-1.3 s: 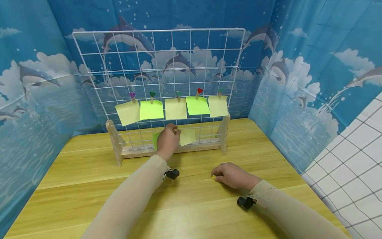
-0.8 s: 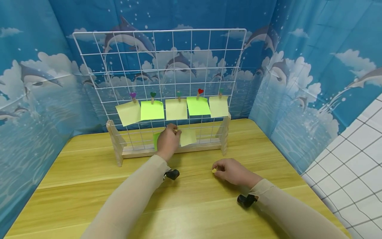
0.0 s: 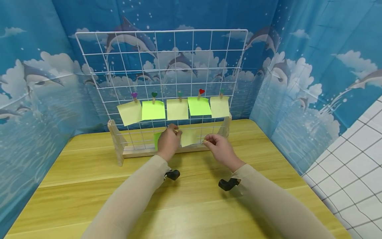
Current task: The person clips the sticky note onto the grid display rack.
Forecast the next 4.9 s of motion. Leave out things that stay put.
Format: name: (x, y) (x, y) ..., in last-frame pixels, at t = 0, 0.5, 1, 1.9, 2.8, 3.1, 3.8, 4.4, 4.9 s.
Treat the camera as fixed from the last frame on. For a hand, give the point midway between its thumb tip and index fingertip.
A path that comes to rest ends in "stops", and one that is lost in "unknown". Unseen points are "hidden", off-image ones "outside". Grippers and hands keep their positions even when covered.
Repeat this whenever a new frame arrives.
small wooden clip with yellow heart: (205, 141) (198, 131) (197, 127) stops
right hand: (210, 142) (205, 131) (200, 126) (200, 125) (199, 127) (199, 126) stops

